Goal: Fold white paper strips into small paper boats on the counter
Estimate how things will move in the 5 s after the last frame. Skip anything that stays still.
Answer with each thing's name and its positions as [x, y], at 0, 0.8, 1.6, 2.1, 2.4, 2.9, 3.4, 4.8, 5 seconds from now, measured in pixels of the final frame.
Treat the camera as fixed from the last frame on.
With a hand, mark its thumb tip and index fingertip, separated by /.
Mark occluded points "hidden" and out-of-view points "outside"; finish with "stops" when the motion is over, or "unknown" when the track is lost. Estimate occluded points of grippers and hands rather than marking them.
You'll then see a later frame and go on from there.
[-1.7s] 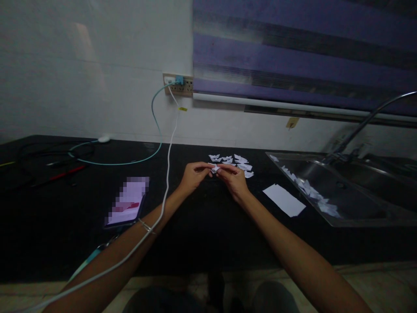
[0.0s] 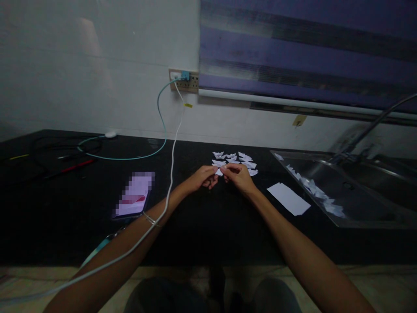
left hand: [220, 168]/[220, 180] [222, 178]/[223, 177] [219, 168]/[213, 184] [220, 166]/[215, 185] [223, 171]/[219, 185] [221, 169]/[219, 183] [217, 175]/[214, 188] [220, 171]/[214, 181] [221, 169]/[216, 179]
right hand: [221, 169]/[220, 172] [219, 171]/[218, 170] [215, 174]/[216, 169] [214, 179]/[214, 167] [218, 179]/[218, 166] [218, 173]/[218, 176] [216, 176]/[217, 177] [222, 169]/[221, 173] [224, 166]/[223, 169]

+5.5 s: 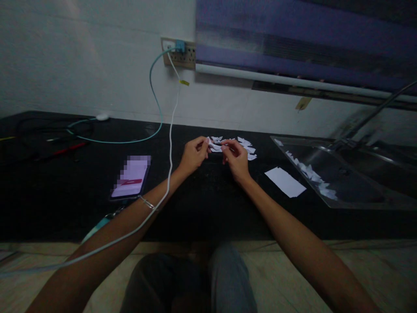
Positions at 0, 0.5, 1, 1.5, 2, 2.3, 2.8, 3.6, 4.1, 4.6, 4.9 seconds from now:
small white paper boat: [214, 145] [213, 152] [213, 154] [216, 156] [216, 153] [216, 154] [215, 159] [213, 159] [213, 158] [214, 151] [215, 150]
left hand: [210, 139]/[211, 146] [214, 146]/[215, 151] [213, 146]/[213, 153] [218, 149]/[214, 159] [219, 152]/[218, 162] [219, 151]/[217, 161] [219, 150]/[216, 165] [214, 149]/[211, 159] [212, 151]/[208, 150] [210, 153]/[207, 155] [211, 159]/[208, 161]
right hand: [221, 147]/[221, 146] [214, 154]/[213, 157] [215, 154]/[214, 159] [216, 151]/[215, 156] [216, 153]/[215, 158] [216, 152]/[216, 157] [215, 153]/[218, 160] [216, 155]/[216, 161] [219, 159]/[217, 161] [222, 149]/[220, 151] [263, 168]/[260, 162]

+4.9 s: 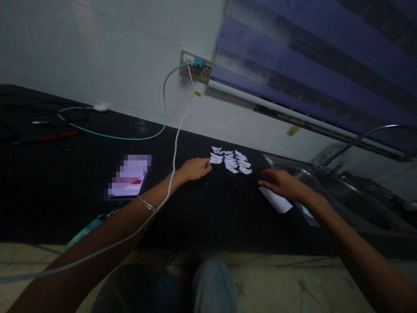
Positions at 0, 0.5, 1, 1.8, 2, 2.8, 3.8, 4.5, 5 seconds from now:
white paper sheet: [277, 201] [274, 196] [276, 195] [279, 194] [263, 171] [219, 163] [222, 163] [222, 162] [220, 166]
left hand: [211, 168]/[208, 170] [211, 169]/[209, 170] [211, 169]/[209, 170] [213, 167]/[210, 171] [215, 155]/[216, 169] [219, 161]/[216, 167] [218, 161]/[211, 174] [214, 162]/[213, 157] [213, 162]/[211, 161]
right hand: [258, 183]/[256, 177] [277, 202]/[273, 201] unknown

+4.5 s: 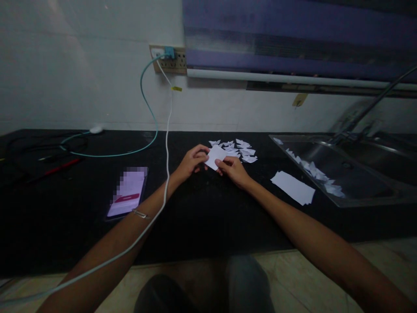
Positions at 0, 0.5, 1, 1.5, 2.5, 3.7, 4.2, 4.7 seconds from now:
white paper sheet: [216, 157] [214, 162] [216, 164] [214, 165] [216, 170] [214, 160] [215, 159] [217, 164]
left hand: [210, 158]/[209, 153] [209, 159]/[207, 158] [218, 157]/[214, 172] [217, 159]/[214, 171] [218, 165]/[213, 172] [214, 157]/[208, 171] [214, 160]/[211, 167] [217, 162]/[213, 172]
right hand: [215, 161]/[217, 170] [217, 161]/[215, 155] [218, 161]/[216, 158] [216, 159]/[215, 163] [217, 162]/[217, 168] [218, 165]/[212, 163] [218, 165]/[213, 163] [217, 160]/[218, 160]

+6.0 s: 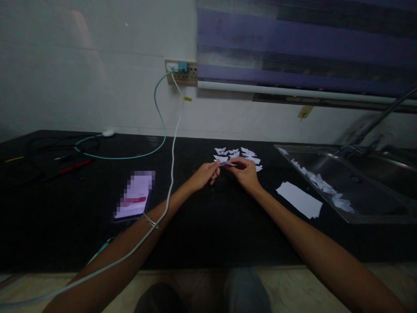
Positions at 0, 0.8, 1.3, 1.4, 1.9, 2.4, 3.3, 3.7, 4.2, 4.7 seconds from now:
white paper sheet: [223, 165] [223, 171] [220, 171] [220, 172] [218, 171] [218, 169] [219, 173] [219, 170] [218, 177] [222, 174]
left hand: [221, 160]/[218, 174] [222, 166]/[219, 176] [221, 165]/[218, 174] [220, 165]/[219, 173] [219, 167]/[219, 172] [218, 163]/[217, 171] [220, 166]/[215, 176] [221, 166]/[217, 175] [221, 167]/[217, 175] [225, 173]/[223, 175]
right hand: [225, 167]/[226, 164] [224, 166]/[224, 165] [224, 168]/[221, 167] [223, 170]/[219, 169] [222, 173]/[215, 171] [222, 168]/[220, 163] [219, 170]/[219, 170] [220, 169]/[220, 167] [219, 173]/[221, 175] [222, 171]/[223, 172]

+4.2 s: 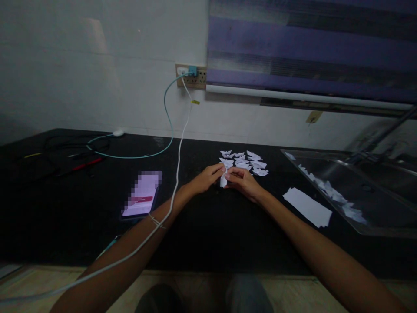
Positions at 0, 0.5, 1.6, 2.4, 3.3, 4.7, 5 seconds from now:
white paper sheet: [223, 180] [228, 178] [226, 178] [230, 178] [221, 164] [226, 165] [226, 166]
left hand: [228, 170]/[223, 177] [231, 176]/[229, 178] [228, 176]/[223, 177] [231, 174]/[220, 186] [223, 167]/[224, 171] [225, 164]/[224, 172] [227, 164]/[226, 168]
right hand: [225, 176]/[227, 178] [228, 174]/[229, 175] [227, 178]/[226, 174] [230, 170]/[236, 161] [225, 174]/[222, 163] [225, 169]/[224, 176] [225, 171]/[224, 176]

